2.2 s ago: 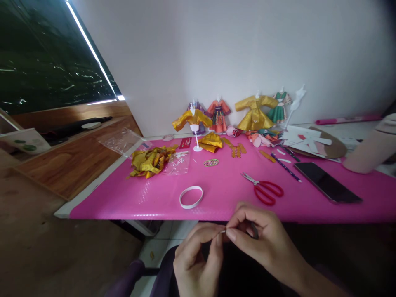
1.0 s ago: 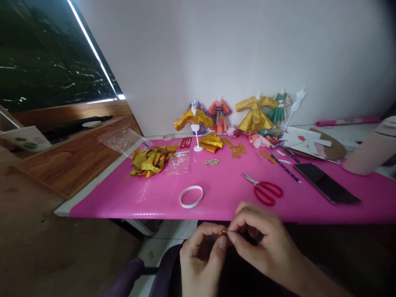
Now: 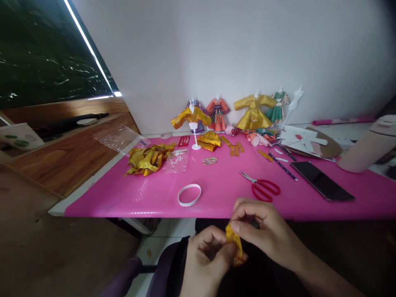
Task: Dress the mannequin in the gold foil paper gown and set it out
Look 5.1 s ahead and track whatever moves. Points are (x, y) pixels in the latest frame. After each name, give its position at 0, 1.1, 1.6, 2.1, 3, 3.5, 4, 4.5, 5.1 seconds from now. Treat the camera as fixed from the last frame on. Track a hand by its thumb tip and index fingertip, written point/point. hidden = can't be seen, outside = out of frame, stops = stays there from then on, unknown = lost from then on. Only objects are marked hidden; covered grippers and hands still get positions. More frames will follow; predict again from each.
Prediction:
gold foil paper strip: (235, 243) (227, 196) (224, 198) stops
white tape roll: (189, 195) (189, 195) (192, 193) (197, 193) (234, 231) (246, 247) (214, 248) (179, 256) (181, 260)
red-handled scissors: (259, 186) (259, 186) (258, 180) (259, 179) hidden hidden hidden (243, 254) (240, 262)
left hand: (237, 242)/(234, 253) (218, 203)/(222, 200) (195, 198)/(197, 197) (196, 203)/(196, 207) (227, 244)/(234, 255) (236, 276)/(222, 210) (220, 254)/(213, 215) (194, 261)/(196, 226) (199, 267)/(199, 230)
right hand: (232, 223)/(236, 235) (233, 187)/(235, 189) (254, 182)/(256, 180) (254, 181)/(255, 177) (238, 211)/(233, 194) (239, 214)/(231, 203) (236, 213)/(230, 198) (254, 262)/(240, 245) (255, 277)/(230, 262)

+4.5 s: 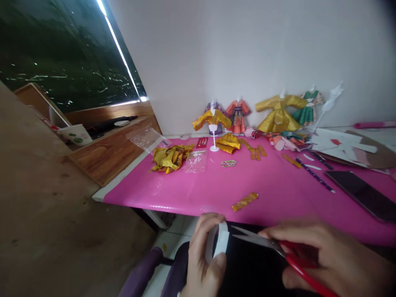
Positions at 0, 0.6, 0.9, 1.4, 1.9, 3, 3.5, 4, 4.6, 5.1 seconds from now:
red-handled scissors: (285, 255) (281, 261) stops
left hand: (221, 257)/(220, 224) (226, 263)/(224, 228) (229, 262)/(228, 227) (227, 263)/(226, 227) (227, 264)/(228, 228) (231, 262)/(229, 227) (229, 263)/(228, 227) (230, 265)/(229, 227) stops
right hand: (283, 272)/(267, 251) (285, 287)/(257, 265) (281, 282)/(257, 260) (279, 283)/(256, 259) (280, 285)/(260, 267) (281, 292)/(259, 264) (280, 287)/(258, 264) (280, 287)/(255, 257) (285, 288)/(258, 263) (282, 290)/(258, 267)

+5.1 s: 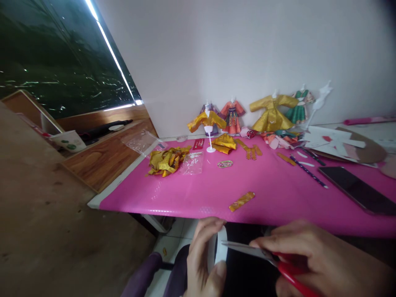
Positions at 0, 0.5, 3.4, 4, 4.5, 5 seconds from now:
white tape roll: (218, 251) (218, 251) (210, 231) (203, 201) (199, 199) (199, 199)
red-handled scissors: (276, 262) hidden (278, 247) (275, 240) (270, 243) (272, 243)
left hand: (223, 268)/(221, 228) (223, 266)/(221, 228) (212, 232)/(214, 208) (211, 198)/(212, 194) (222, 223)/(226, 231) (223, 223)/(226, 231)

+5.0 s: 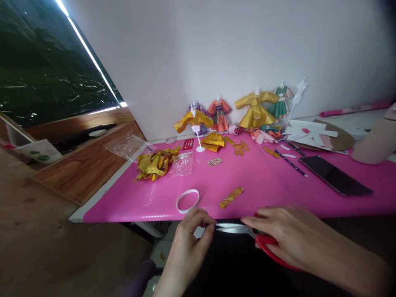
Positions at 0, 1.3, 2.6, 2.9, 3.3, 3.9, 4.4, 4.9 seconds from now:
red-handled scissors: (258, 236) (258, 236) (258, 236) (257, 236) (258, 202) (270, 183) (266, 181) (269, 182)
small white tape piece: (218, 225) (218, 227) (218, 227) (216, 227) (214, 226) (233, 234) stops
left hand: (212, 223)/(215, 230) (211, 225)/(213, 232) (211, 227)/(215, 233) (208, 227)/(210, 233) (210, 227)/(209, 233) (231, 237)/(228, 244) (233, 238)/(232, 247) (233, 235)/(232, 242)
right hand: (262, 233)/(245, 227) (259, 234)/(243, 228) (260, 233)/(246, 228) (260, 233)/(245, 228) (260, 205)/(251, 193) (266, 188)/(269, 181) (263, 184)/(266, 181) (245, 214)/(247, 218)

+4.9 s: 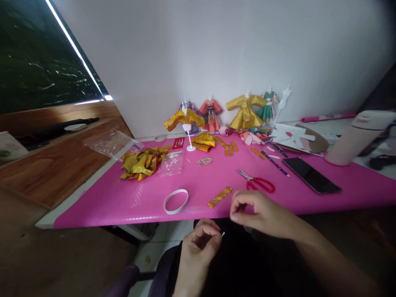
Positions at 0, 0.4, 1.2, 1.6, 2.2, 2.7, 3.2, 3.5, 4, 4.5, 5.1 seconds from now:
gold foil paper strip: (220, 197) (220, 197) (220, 197) (220, 197) (222, 195) (224, 201) (230, 208) (227, 234) (219, 230) (223, 232) (224, 242)
small white tape piece: (223, 234) (223, 234) (222, 232) (223, 231) (233, 181) (234, 183) (227, 181) (220, 193) (219, 197) (219, 200) (223, 235)
left hand: (220, 235)/(219, 242) (221, 236)/(219, 244) (220, 234)/(219, 239) (221, 234)/(221, 240) (213, 213)/(218, 202) (213, 210)/(217, 211) (231, 223)/(233, 219) (217, 222)/(217, 222) (216, 230)/(218, 243) (224, 235)/(224, 239) (222, 234)/(224, 245)
right hand: (232, 214)/(234, 218) (225, 220)/(225, 228) (225, 230)/(228, 232) (227, 230)/(230, 233) (238, 186)/(234, 185) (235, 191)/(233, 186) (229, 200)/(228, 184) (228, 225)/(222, 198) (230, 229)/(223, 203) (231, 230)/(223, 206) (231, 234)/(233, 241)

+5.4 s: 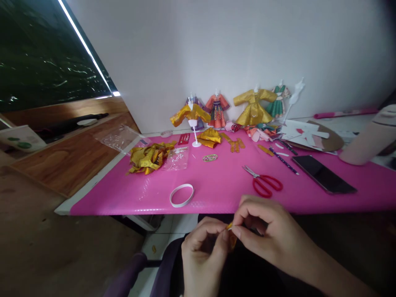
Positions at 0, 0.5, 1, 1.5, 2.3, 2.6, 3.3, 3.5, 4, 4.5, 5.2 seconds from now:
gold foil paper strip: (231, 236) (231, 231) (231, 229) (231, 229) hidden hidden (233, 234) (234, 236) (233, 236) (233, 235) (237, 242)
left hand: (227, 230)/(231, 239) (228, 231)/(232, 241) (229, 232)/(233, 241) (231, 233)/(235, 241) (230, 233)/(234, 241) (230, 233)/(234, 241) (228, 230)/(233, 240) (228, 230)/(232, 240) (230, 232)/(233, 242) (234, 234)/(233, 233) (239, 239)/(237, 247)
right hand: (238, 228)/(239, 236) (237, 227)/(239, 236) (237, 227)/(239, 235) (236, 226)/(240, 234) (237, 225)/(239, 235) (237, 226)/(239, 235) (238, 218)/(239, 229) (237, 222)/(235, 230) (236, 226)/(237, 237) (236, 224)/(238, 232) (235, 220)/(240, 228)

